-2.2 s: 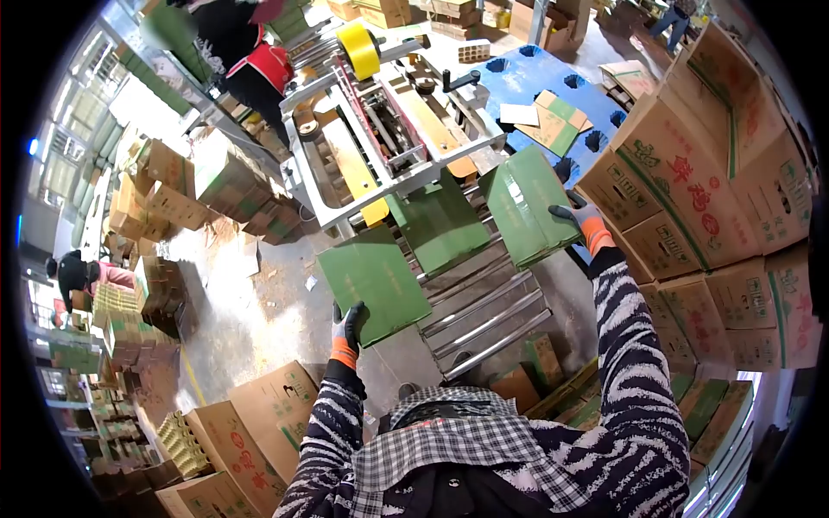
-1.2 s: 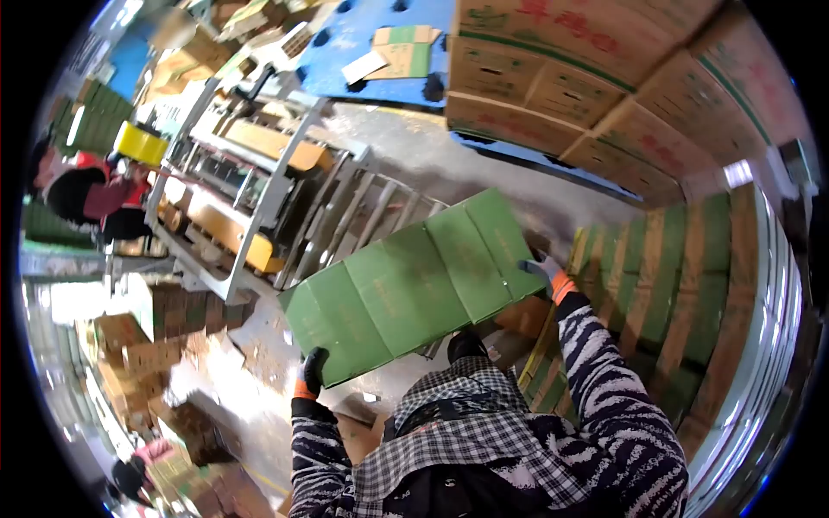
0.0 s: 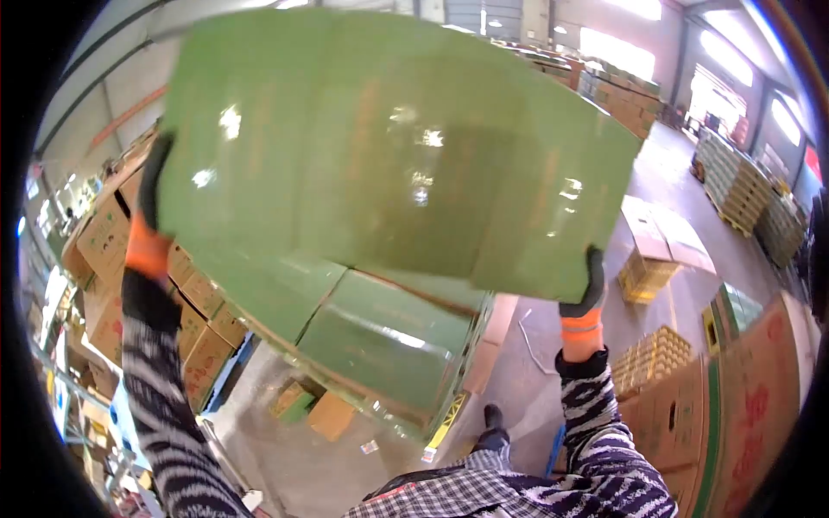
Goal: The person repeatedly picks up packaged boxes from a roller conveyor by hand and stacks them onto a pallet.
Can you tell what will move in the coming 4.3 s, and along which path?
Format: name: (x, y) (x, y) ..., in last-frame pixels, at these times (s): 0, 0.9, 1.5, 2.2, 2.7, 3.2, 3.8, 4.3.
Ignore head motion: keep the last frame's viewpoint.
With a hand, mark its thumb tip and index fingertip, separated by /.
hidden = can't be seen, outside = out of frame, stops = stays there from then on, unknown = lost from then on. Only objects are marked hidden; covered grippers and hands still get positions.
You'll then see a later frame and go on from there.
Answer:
green carton: (240, 142) (397, 134) (428, 105) stops
green carton: (395, 149) (456, 139) (467, 108) stops
green carton: (557, 188) (517, 157) (506, 120) stops
green carton: hidden hidden (326, 245) (242, 400) (289, 376) (278, 322) (225, 333) (174, 391)
green carton: hidden hidden (190, 430) (190, 430) (190, 430) (210, 406) (243, 448) (225, 486)
left hand: (169, 177)/(167, 146) (383, 124)/(363, 123) (391, 147)/(381, 138) (263, 395)/(262, 393) (288, 409)/(286, 406) (251, 414)/(240, 422) (280, 471)/(280, 475) (251, 503)/(252, 510)
right hand: (588, 257)/(582, 237) (547, 139)/(536, 144) (503, 158)/(504, 153) (383, 377)/(371, 356) (314, 366)/(311, 352) (299, 323)/(291, 296) (237, 320)/(228, 305) (174, 372)/(170, 364)

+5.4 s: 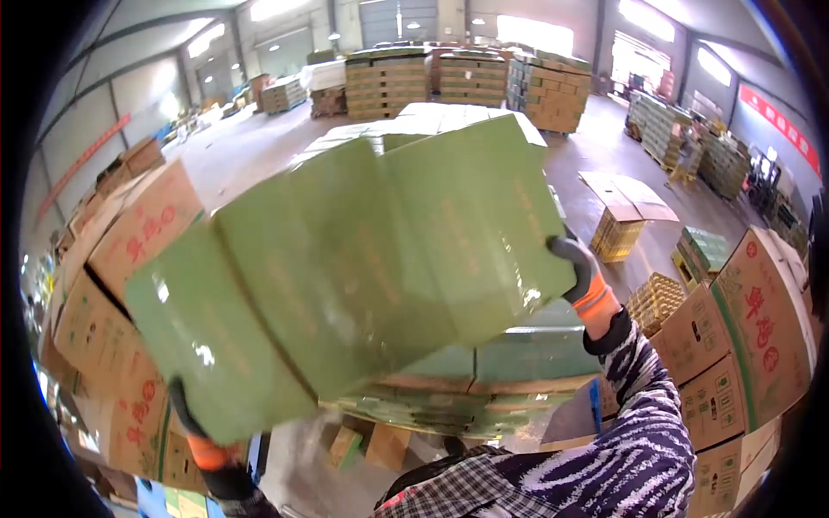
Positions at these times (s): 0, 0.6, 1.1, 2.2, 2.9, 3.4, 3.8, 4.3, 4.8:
green carton: (479, 227) (538, 181) (520, 173) stops
green carton: (214, 330) (391, 170) (370, 168) stops
green carton: (337, 265) (466, 165) (439, 166) stops
green carton: hidden hidden hidden outside (348, 466) (297, 482) outside (282, 515) (274, 462)
left hand: (177, 390)/(189, 369) (365, 162)/(359, 168) (337, 174)/(333, 156) outside outside outside outside outside outside
right hand: (555, 247)/(533, 222) (571, 177)/(561, 180) (570, 176)/(577, 165) outside/(314, 507) (373, 471)/(353, 433) (318, 480)/(293, 453) outside/(195, 504) (270, 497)/(273, 495) (305, 450)/(292, 417)

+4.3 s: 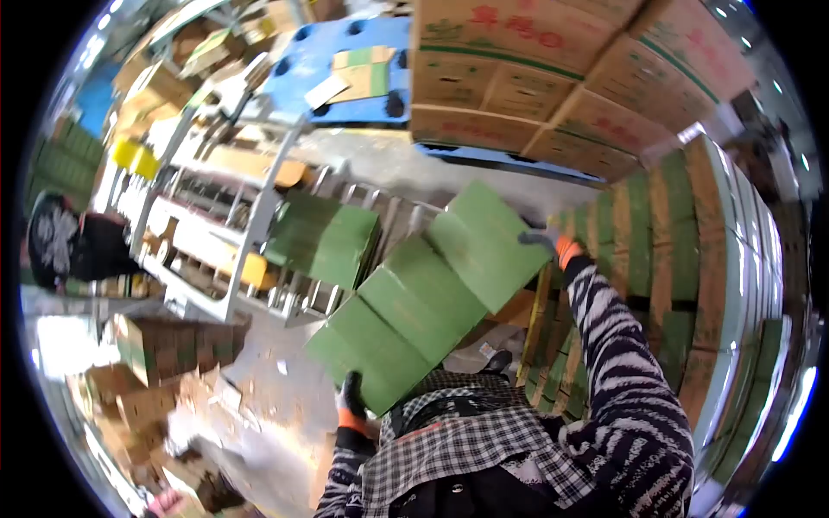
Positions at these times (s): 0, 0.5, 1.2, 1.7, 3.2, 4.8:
green carton: (490, 243) (658, 334) (723, 486) (726, 463) hidden hidden
green carton: (369, 354) (396, 285) (777, 351) (764, 343) hidden hidden
green carton: (421, 298) (568, 316) (759, 439) (754, 415) hidden hidden
green carton: (324, 240) hidden hidden hidden (446, 311) (442, 258)
green carton: hidden hidden hidden hidden (342, 237) (342, 336)
left hand: (348, 379)/(351, 372) (353, 295)/(371, 288) (787, 314)/(785, 326) (778, 314)/(770, 319) (435, 334)/(438, 304) (322, 365)/(332, 350)
right hand: (520, 235)/(514, 233) (684, 385)/(692, 352) (700, 513)/(707, 502) (705, 496)/(711, 485) (466, 317)/(462, 293) (467, 297)/(466, 247)

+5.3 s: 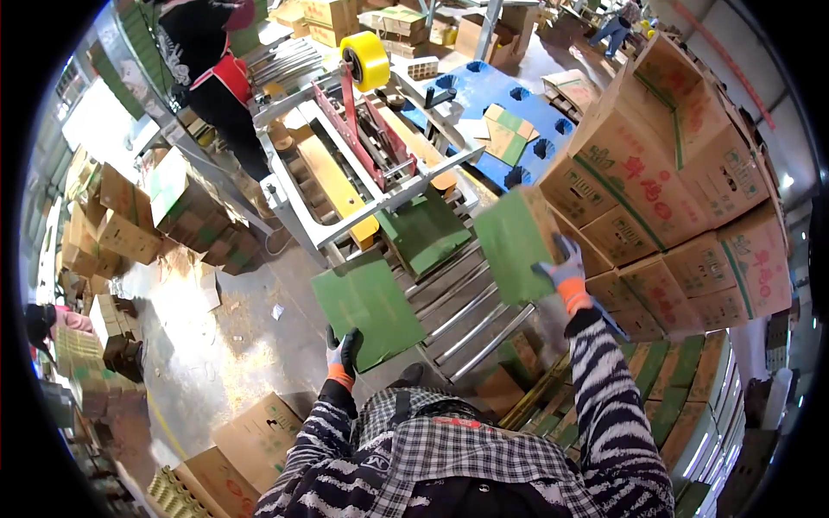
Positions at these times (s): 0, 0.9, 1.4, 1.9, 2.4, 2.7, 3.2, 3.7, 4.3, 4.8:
green carton: (521, 243) (526, 328) (544, 391) outside outside outside outside outside hidden hidden
green carton: (367, 308) (386, 306) (418, 309) (677, 459) (668, 484) (681, 500) (676, 497) outside stops
green carton: (425, 231) (468, 305) (500, 361) outside outside outside outside outside hidden hidden
green carton: hidden hidden hidden hidden hidden (490, 313) (490, 313) (504, 320) (488, 311) (717, 268)
green carton: hidden hidden hidden hidden hidden hidden hidden (433, 236) (433, 236) (460, 240)
left hand: (352, 334)/(335, 322) (352, 320)/(352, 308) (366, 296)/(367, 296) (676, 385)/(674, 392) (702, 437)/(704, 426) outside/(649, 491) outside/(651, 497) (502, 321)/(504, 290) (457, 307)/(442, 282) (455, 258)/(450, 256)
right hand: (539, 267)/(557, 236) (547, 349)/(551, 337) (544, 421)/(541, 415) outside outside outside outside (542, 466)/(569, 462) (501, 336)/(513, 334) (736, 298)/(736, 301)

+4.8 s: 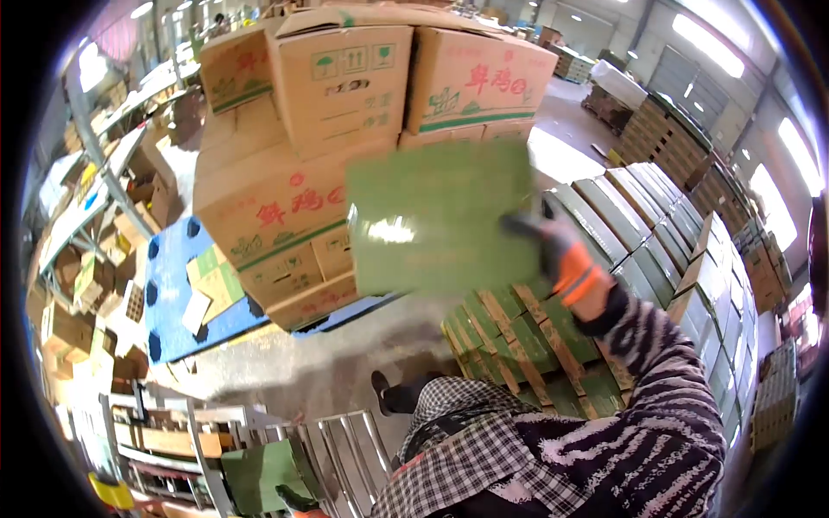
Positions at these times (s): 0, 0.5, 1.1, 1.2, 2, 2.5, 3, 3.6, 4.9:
green carton: (443, 216) (626, 143) (704, 219) (709, 225) (733, 222) (712, 205) stops
green carton: (269, 477) (452, 202) (652, 150) (661, 163) (686, 169) (680, 173) (688, 174) stops
green carton: hidden hidden hidden hidden hidden hidden (678, 304) outside (702, 381)
left hand: (285, 492)/(285, 483) (417, 229)/(422, 226) (626, 149)/(631, 152) (634, 159)/(639, 162) (677, 165)/(681, 171) (678, 170)/(672, 166) (644, 179)/(650, 180) (577, 448)/(579, 460) (696, 322)/(704, 315)
right hand: (513, 216)/(518, 193) (655, 159)/(644, 158) (707, 221)/(703, 235) (710, 223)/(708, 249) (735, 215)/(724, 218) (688, 194)/(704, 196) (610, 238)/(628, 241) outside outside

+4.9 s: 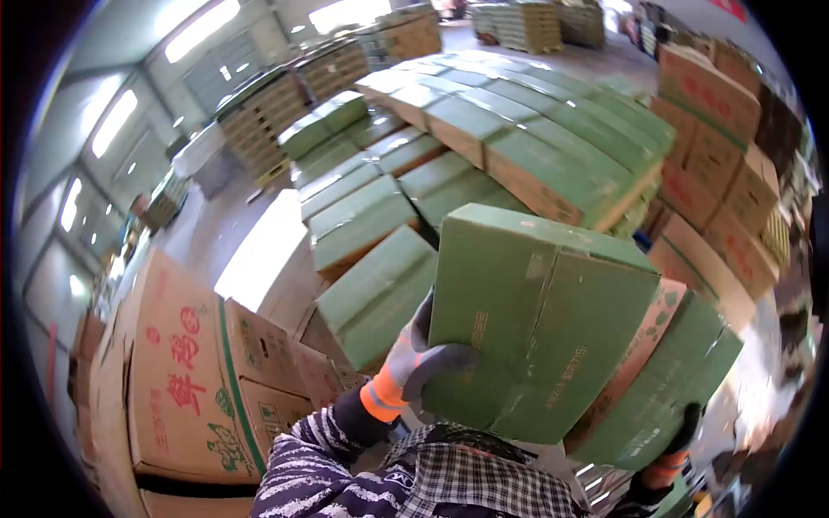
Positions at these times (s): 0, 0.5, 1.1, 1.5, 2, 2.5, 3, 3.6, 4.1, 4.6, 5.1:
green carton: (538, 324) (309, 224) (307, 147) (307, 147) (307, 147) (307, 147) (307, 147) (307, 147) (307, 147) (296, 140) (288, 136)
green carton: (654, 382) (419, 173) (356, 113) stops
green carton: outside outside outside outside (630, 448) (630, 435) (576, 377) (302, 238) (302, 175) (312, 175) (312, 175)
green carton: hidden hidden hidden (663, 490) (663, 490) (663, 490) (646, 439) (459, 203) (371, 141) (322, 135) (332, 135)
left hand: (467, 351)/(459, 285) (263, 251)/(271, 237) (302, 172)/(306, 172) (404, 325)/(407, 322) (552, 402)/(556, 398) (543, 442)/(554, 432) (484, 399)/(493, 361) (283, 293)/(290, 264) (274, 196)/(293, 192) (275, 161)/(289, 158) (275, 190)/(289, 183)
right hand: (694, 412)/(679, 390) (381, 127)/(380, 130) (390, 179)/(379, 145) (590, 437)/(579, 446) (607, 472)/(607, 465) (627, 469)/(621, 469) (638, 473)/(633, 458) (514, 181)/(506, 184) (386, 119)/(397, 111) (361, 155)/(348, 126) (394, 238)/(380, 191)

